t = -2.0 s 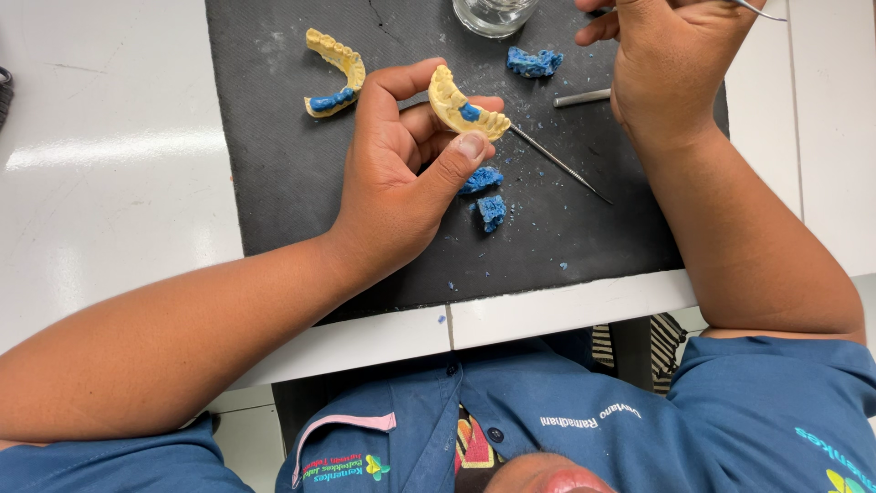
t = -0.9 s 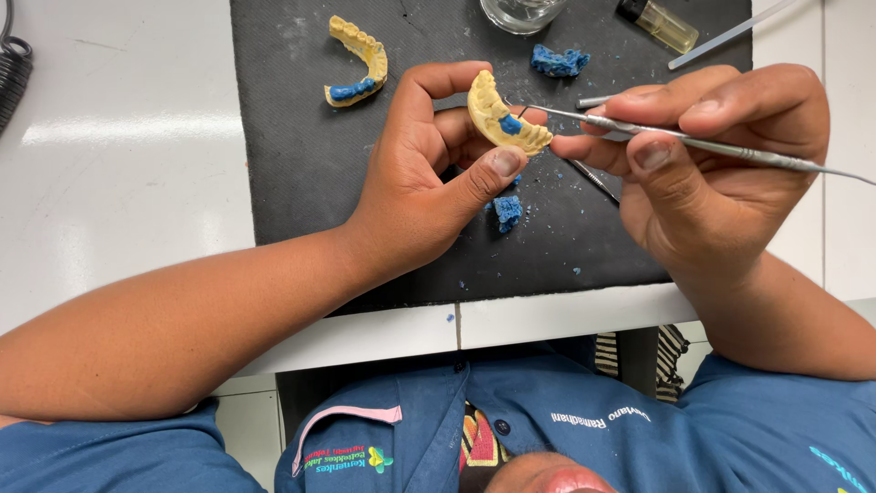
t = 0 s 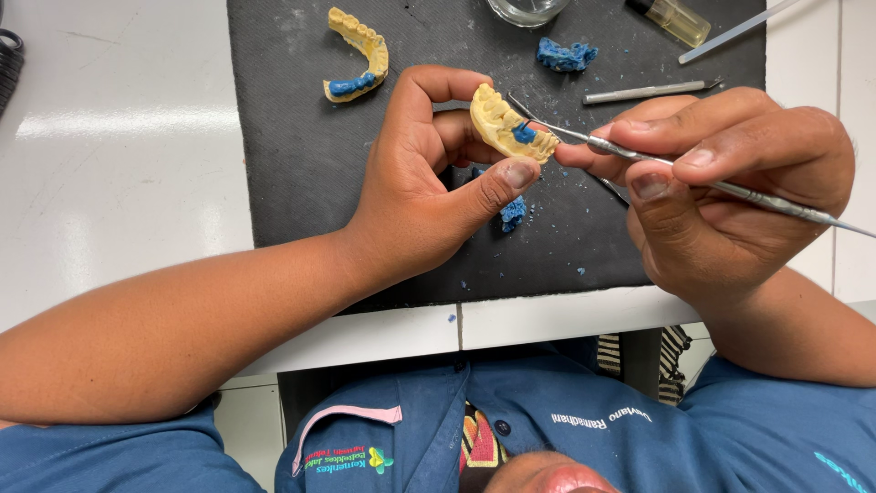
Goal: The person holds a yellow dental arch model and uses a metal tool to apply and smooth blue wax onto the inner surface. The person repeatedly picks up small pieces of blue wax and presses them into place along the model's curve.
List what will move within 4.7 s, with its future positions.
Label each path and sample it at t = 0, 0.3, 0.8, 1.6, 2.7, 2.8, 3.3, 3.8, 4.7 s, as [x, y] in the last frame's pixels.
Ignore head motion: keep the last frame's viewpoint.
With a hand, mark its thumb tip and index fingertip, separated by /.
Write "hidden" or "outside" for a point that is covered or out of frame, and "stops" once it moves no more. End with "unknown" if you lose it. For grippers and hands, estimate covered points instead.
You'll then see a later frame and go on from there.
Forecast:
yellow upper dental arch model with blue wax spot: [509, 129] [510, 129] [509, 131] [510, 131] [512, 141] [512, 148] [489, 151] [466, 126] [510, 159]
double-ended metal wax tool with hooked tips: [705, 182] [706, 180] [707, 179] [708, 178] [779, 53] [781, 58] [744, 100] [702, 134] [661, 133]
left hand: [526, 173]/[481, 103] [524, 173]/[481, 103] [523, 174]/[481, 103] [521, 174]/[484, 106] [479, 144]/[534, 103] [476, 144]/[542, 107] [449, 113]/[549, 128] [419, 84]/[520, 100] [473, 121]/[553, 138]
right hand: [652, 167]/[695, 146] [656, 162]/[696, 141] [666, 167]/[703, 143] [661, 162]/[698, 143] [758, 61]/[730, 54] [745, 59]/[719, 64] [667, 109]/[678, 94] [636, 142]/[652, 154] [574, 165]/[595, 169]

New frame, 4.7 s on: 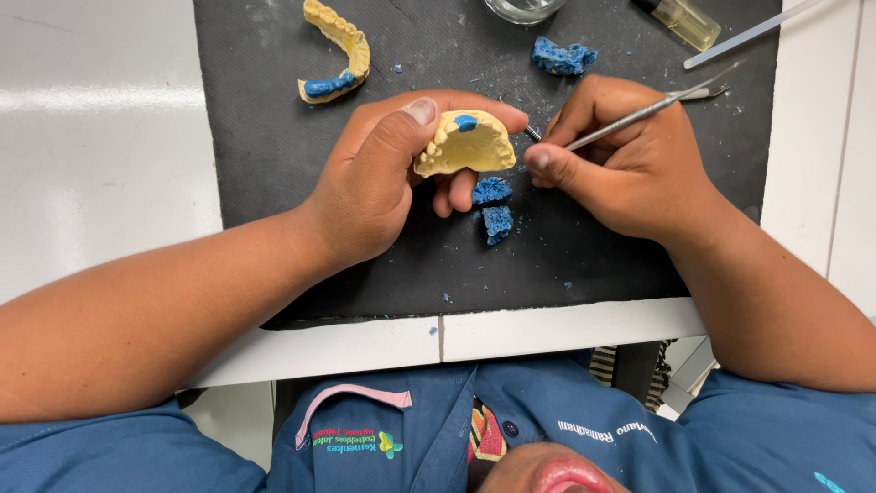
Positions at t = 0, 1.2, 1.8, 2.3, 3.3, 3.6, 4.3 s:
yellow upper dental arch model with blue wax spot: [465, 144] [484, 131] [489, 125] [492, 150] [497, 151] [500, 150] [505, 153]
double-ended metal wax tool with hooked tips: [623, 122] hidden hidden [698, 170] [675, 184] [680, 182] [702, 166]
left hand: [424, 103]/[511, 124] [441, 126]/[507, 79] [472, 154]/[492, 73] [498, 187]/[468, 112] [508, 197]/[466, 119] [507, 197]/[466, 120] [511, 200]/[483, 114]

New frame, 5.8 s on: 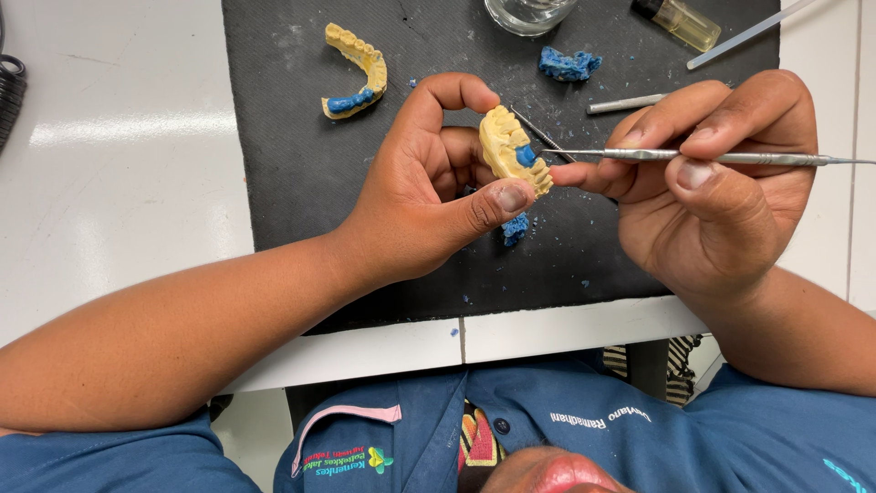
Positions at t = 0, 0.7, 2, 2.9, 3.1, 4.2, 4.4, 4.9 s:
yellow upper dental arch model with blue wax spot: [513, 151] [488, 128] [501, 145] [501, 148] [498, 149] [517, 151] [524, 155] [527, 160]
double-ended metal wax tool with hooked tips: [709, 156] [676, 120] [634, 127] hidden hidden [704, 190] [697, 198] [686, 200]
left hand: [519, 195]/[491, 113] [492, 163]/[463, 92] [507, 186]/[478, 106] [509, 187]/[475, 111] [505, 188]/[477, 107] [494, 179]/[523, 101] [499, 182]/[531, 107] [502, 193]/[536, 112]
right hand: [692, 159]/[701, 135] [610, 136]/[623, 131] [572, 142]/[581, 147] outside outside/[661, 1] [668, 189]/[722, 165] [653, 198]/[708, 170] [651, 197]/[704, 171]

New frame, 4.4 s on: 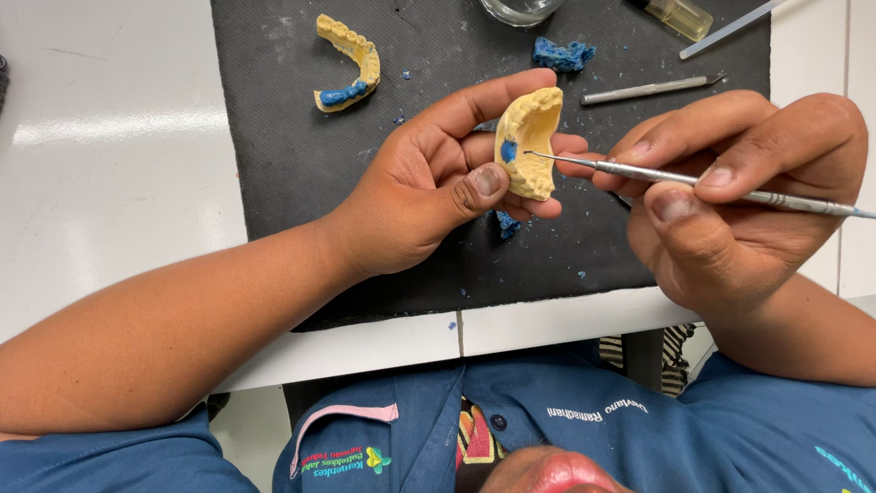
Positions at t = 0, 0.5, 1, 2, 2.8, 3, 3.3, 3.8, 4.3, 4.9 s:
yellow upper dental arch model with blue wax spot: [528, 142] [532, 148] [532, 153] [508, 91] [514, 116] [513, 119] [513, 119] [486, 90] [498, 104] [502, 105]
double-ended metal wax tool with hooked tips: [712, 186] [700, 188] [698, 192] [765, 86] [645, 100] [642, 102] [640, 100] [712, 15] [766, 8] outside
left hand: [503, 171]/[535, 90] [506, 183]/[541, 96] [505, 188]/[545, 101] [490, 134]/[507, 46] [493, 147]/[511, 63] [495, 151]/[513, 67] [495, 151]/[515, 65] [470, 130]/[478, 41] [486, 140]/[491, 57] [491, 141]/[495, 57]
right hand: [665, 187]/[725, 157] [663, 186]/[720, 158] [661, 192]/[717, 166] [718, 91]/[763, 59] [562, 123]/[586, 122] [560, 121]/[583, 121] [559, 122]/[583, 121] [686, 21]/[667, 40] outside outside

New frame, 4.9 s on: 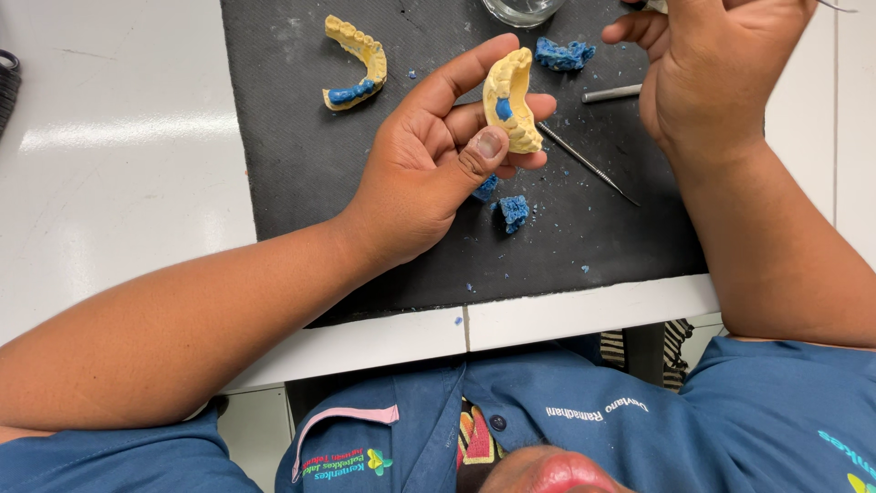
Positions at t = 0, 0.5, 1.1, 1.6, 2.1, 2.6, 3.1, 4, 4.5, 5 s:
yellow upper dental arch model with blue wax spot: [511, 103] [525, 118] [528, 121] [529, 126] [529, 126] [529, 126] [497, 96] [498, 93] [508, 105] [499, 100]
double-ended metal wax tool with hooked tips: [821, 3] [714, 142] [712, 150] [710, 149] [709, 151] [710, 155] [703, 86] [650, 106] [642, 98] [782, 6]
left hand: [501, 136]/[503, 57] [517, 158]/[516, 73] [524, 167]/[519, 77] [525, 168]/[520, 82] [523, 169]/[521, 82] [523, 170]/[521, 82] [490, 137]/[483, 55] [494, 135]/[483, 55] [503, 145]/[493, 60] [496, 139]/[483, 60]
right hand: outside [660, 139]/[717, 119] [658, 152]/[717, 128] [662, 147]/[714, 128] [656, 149]/[709, 131] [655, 155]/[717, 135] [629, 94]/[667, 71] [560, 130]/[586, 127] [562, 124]/[587, 120] [679, 8]/[672, 17]

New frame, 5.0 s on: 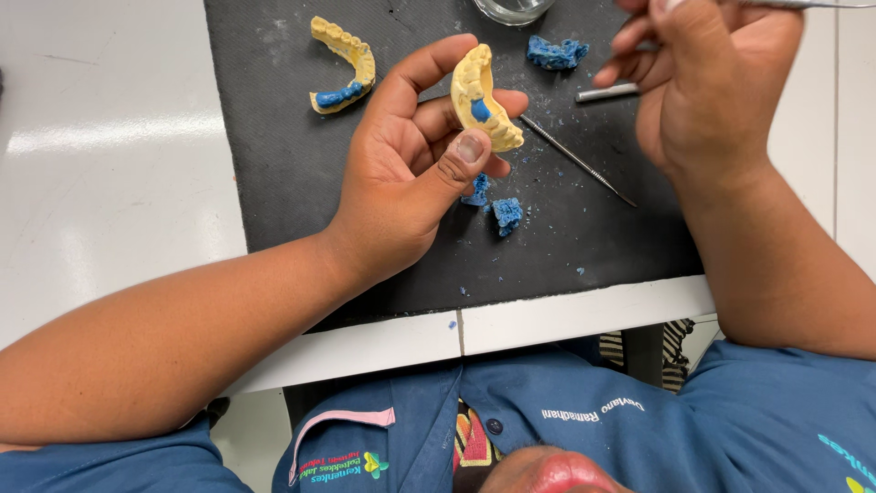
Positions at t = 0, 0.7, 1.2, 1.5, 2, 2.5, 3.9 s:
yellow upper dental arch model with blue wax spot: [482, 101] [491, 113] [496, 121] [499, 126] [504, 128] stops
double-ended metal wax tool with hooked tips: [766, 3] outside [713, 115] [698, 147] [691, 155] [692, 158] [725, 144]
left hand: [480, 142]/[466, 62] [489, 154]/[475, 73] [496, 161]/[476, 90] [504, 168]/[476, 100] [510, 171]/[479, 103] [510, 174]/[480, 106] [511, 182]/[478, 109]
right hand: [664, 6]/[657, 15] outside [682, 117]/[719, 93] [666, 143]/[710, 124] [658, 150]/[694, 134] [655, 152]/[693, 136] [705, 137]/[746, 113]

